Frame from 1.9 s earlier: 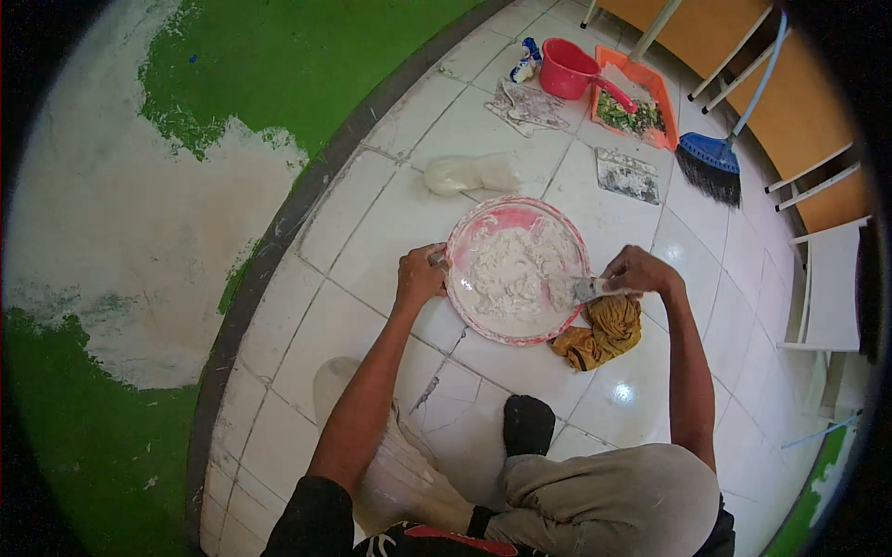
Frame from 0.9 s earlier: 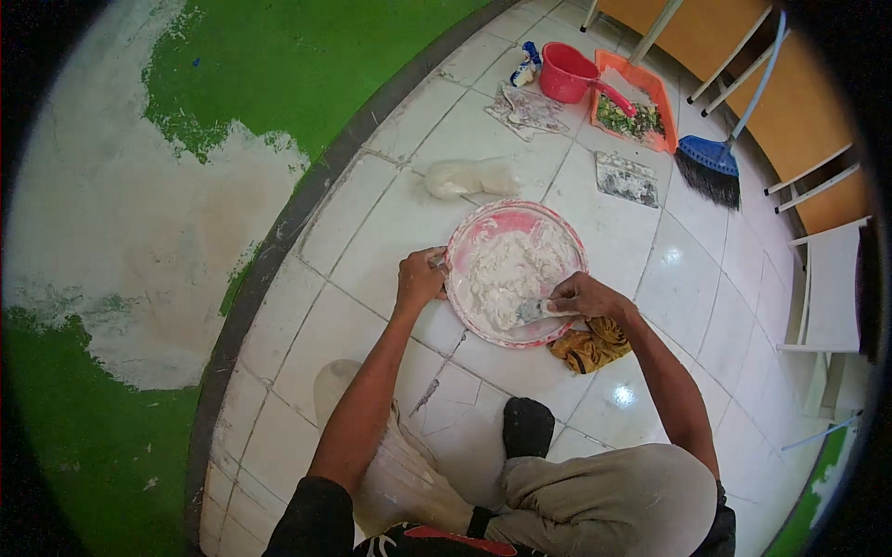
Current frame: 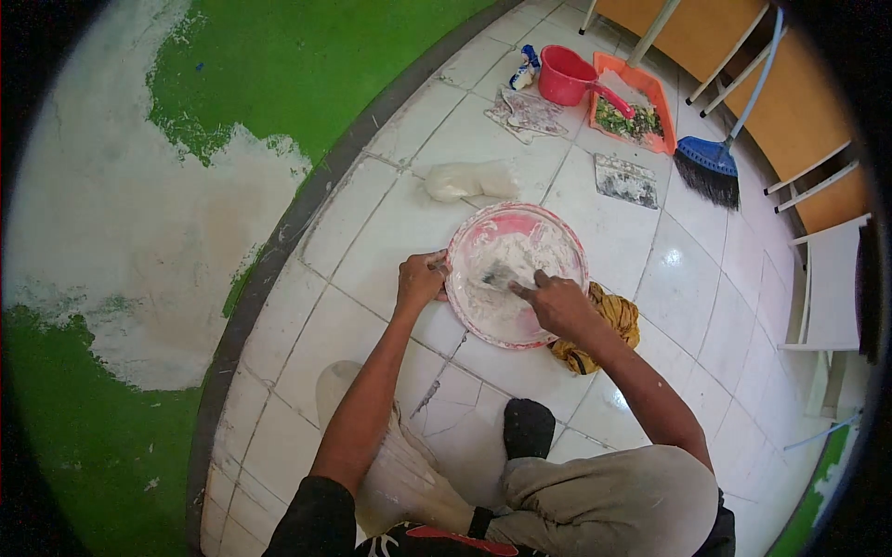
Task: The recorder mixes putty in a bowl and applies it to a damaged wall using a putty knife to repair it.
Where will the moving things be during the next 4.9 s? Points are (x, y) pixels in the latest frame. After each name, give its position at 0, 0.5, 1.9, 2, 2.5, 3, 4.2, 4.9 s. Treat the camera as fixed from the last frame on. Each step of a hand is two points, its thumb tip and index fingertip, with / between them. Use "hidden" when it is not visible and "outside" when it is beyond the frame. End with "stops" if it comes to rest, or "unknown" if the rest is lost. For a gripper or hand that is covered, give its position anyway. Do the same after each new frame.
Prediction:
putty knife with white handle: (511, 284) (508, 276) (511, 296) (533, 277) (572, 285) (547, 323) (563, 289) (560, 324)
right hand: (544, 304)/(518, 288) (535, 289)/(509, 279) (534, 319)/(514, 306) (554, 300)/(538, 281) (584, 314)/(574, 294) (566, 345)/(551, 328) (589, 305)/(573, 295) (581, 334)/(566, 323)

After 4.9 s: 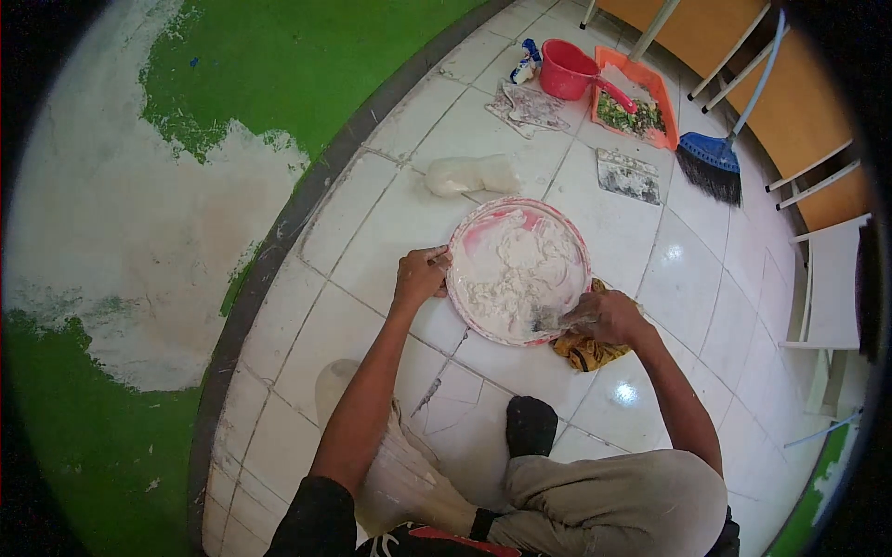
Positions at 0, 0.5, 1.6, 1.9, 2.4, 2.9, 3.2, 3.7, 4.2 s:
pink putty bowl: (519, 272) (519, 271) (519, 271) (520, 270) (519, 271) (524, 270) (524, 270) (521, 271) (513, 254)
putty knife with white handle: (562, 320) (538, 329) (538, 308) (569, 308) (551, 305) (573, 304) (549, 314) (506, 310) (494, 300)
left hand: (448, 258)/(445, 251) (443, 244)/(448, 264) (439, 243)/(446, 251) (440, 243)/(446, 260) (445, 255)/(447, 253) (430, 248)/(432, 247) (516, 331)/(519, 329) (510, 334)/(501, 327) (495, 327)/(488, 326)
right hand: (583, 330)/(568, 319) (552, 346)/(543, 334) (547, 304)/(535, 305) (573, 292)/(562, 293) (563, 320)/(555, 303) (581, 300)/(570, 295) (561, 309)/(550, 300) (542, 320)/(543, 320) (538, 311)/(539, 308)

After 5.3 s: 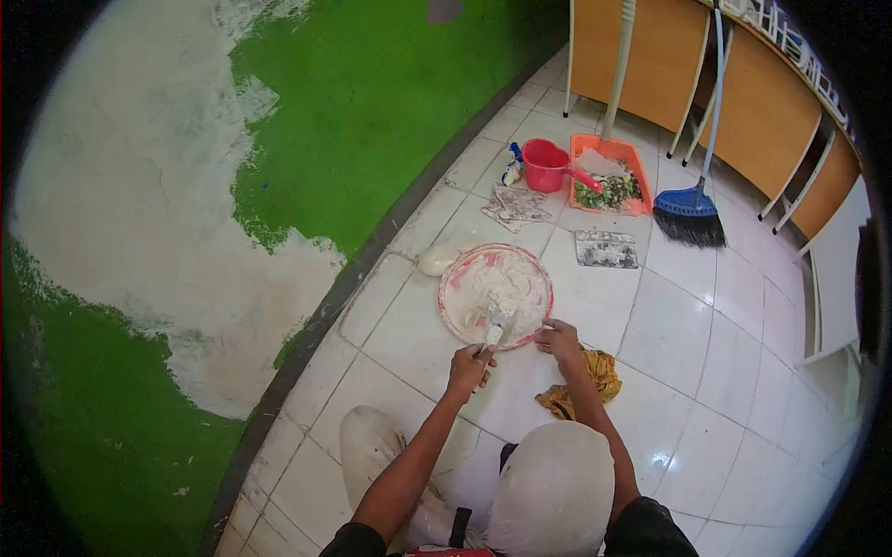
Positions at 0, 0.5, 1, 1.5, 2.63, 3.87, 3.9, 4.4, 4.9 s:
putty knife with white handle: (493, 333) (483, 331) (477, 323) (456, 309) (438, 313) (462, 312) (460, 313) (471, 327) (482, 318)
yellow-brown rag: (592, 382) (592, 382) (592, 382) (592, 382) (592, 382) (670, 285) (663, 291) (673, 291) (673, 291)
rectangular metal scraper plate: (606, 249) (594, 249) (615, 271) (619, 249) (622, 312) (628, 296) stops
left hand: (492, 347)/(493, 358) (479, 345)/(481, 355) (469, 339)/(474, 344) (453, 329)/(457, 333) (440, 335)/(443, 339) (457, 331)/(458, 335) (458, 330)/(459, 335) (465, 343)/(470, 348) (474, 333)/(478, 341)
right hand: (544, 327)/(544, 320) (590, 259)/(581, 235) (619, 274)/(617, 249) (625, 234)/(627, 230) (632, 311)/(635, 309) (673, 287)/(681, 271) (669, 285)/(676, 268) (522, 247)/(523, 214) (539, 241)/(531, 227)

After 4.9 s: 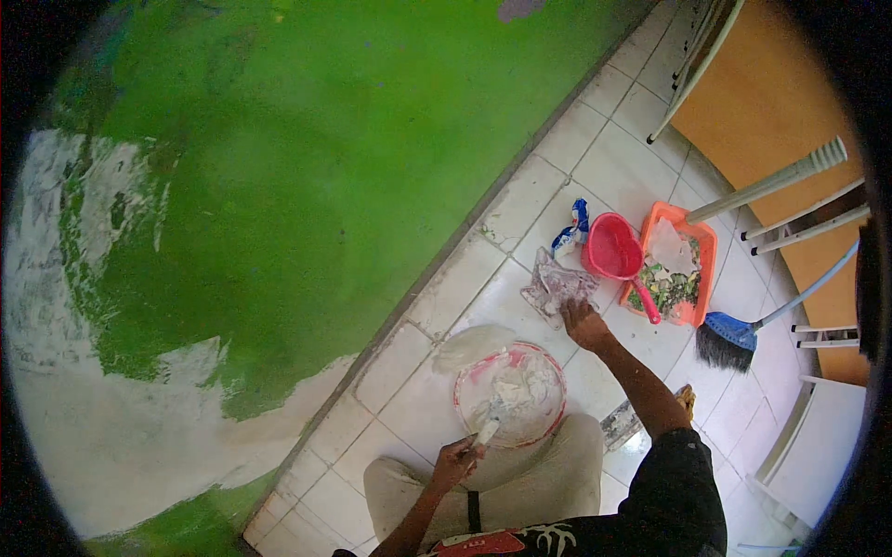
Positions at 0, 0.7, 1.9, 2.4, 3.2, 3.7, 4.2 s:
putty knife with white handle: (489, 427) (474, 430) (459, 483) (465, 490) (457, 514) (440, 518) (441, 503)
putty-smeared printed plastic sheet: (557, 290) (541, 409) (529, 458) (550, 462) (513, 498) (509, 494) (554, 488)
left hand: (479, 449)/(481, 448) (476, 447)/(470, 426) (453, 497)/(448, 488) (454, 503)/(451, 493) (431, 527)/(447, 517) (418, 534)/(432, 525) (421, 522)/(428, 520)
right hand: (570, 323)/(566, 304) (567, 406)/(561, 392) (551, 433)/(546, 426) (566, 436)/(559, 427) (529, 475)/(510, 458) (530, 470)/(513, 443) (576, 457)/(566, 445)

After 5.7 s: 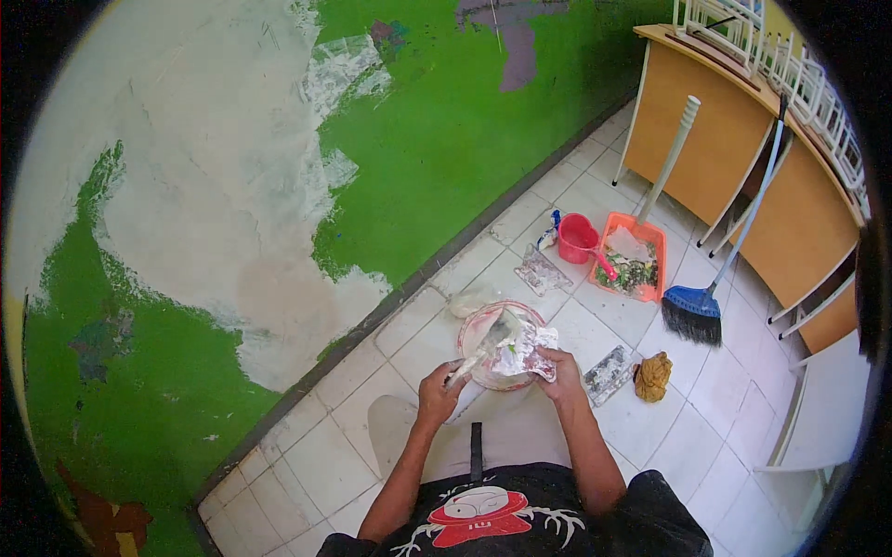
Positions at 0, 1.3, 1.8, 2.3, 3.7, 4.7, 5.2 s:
putty knife with white handle: (477, 355) (466, 352) (452, 336) (460, 355) (434, 354) (444, 346) (468, 307)
putty-smeared printed plastic sheet: (525, 348) (536, 311) (507, 342) (513, 306) (530, 327) (536, 314) (514, 304)
left hand: (468, 374)/(462, 363) (449, 382)/(445, 364) (448, 369)/(434, 356) (456, 375)/(449, 365) (430, 374)/(422, 369) (439, 367)/(434, 367) (479, 323)/(470, 322)
right hand: (542, 348)/(534, 344) (551, 321)/(546, 319) (524, 350)/(520, 343) (531, 314)/(528, 313) (537, 334)/(536, 331) (534, 328)/(537, 324) (510, 323)/(514, 318)

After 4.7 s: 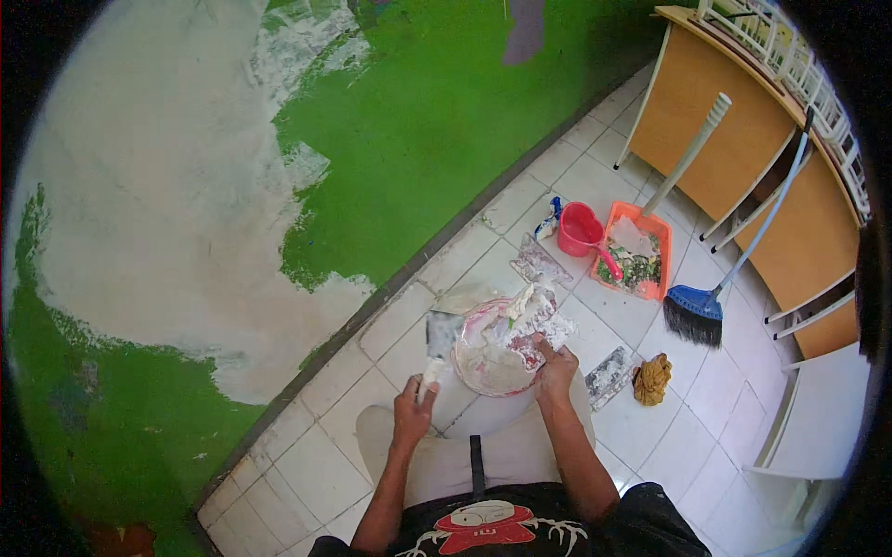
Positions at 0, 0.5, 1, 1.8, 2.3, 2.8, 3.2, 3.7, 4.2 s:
putty knife with white handle: (436, 359) (466, 327) (440, 314) (367, 344) (309, 363) (320, 330) (320, 325) (345, 312) (350, 305)
putty-smeared printed plastic sheet: (538, 324) (518, 321) (500, 330) (448, 336) (359, 352) (360, 352) (362, 353) (386, 345) (387, 342)
left hand: (432, 383)/(427, 382) (478, 346)/(468, 343) (462, 336)/(456, 343) (404, 365)/(394, 371) (327, 387)/(321, 381) (334, 364)/(333, 363) (335, 359)/(332, 354) (357, 348)/(354, 341) (358, 339)/(352, 330)
right hand: (536, 340)/(539, 335) (513, 344)/(516, 336) (490, 351)/(490, 354) (446, 354)/(449, 356) (364, 371)/(366, 367) (359, 375)/(360, 373) (358, 375)/(359, 368) (373, 363)/(372, 358) (373, 362)/(374, 354)

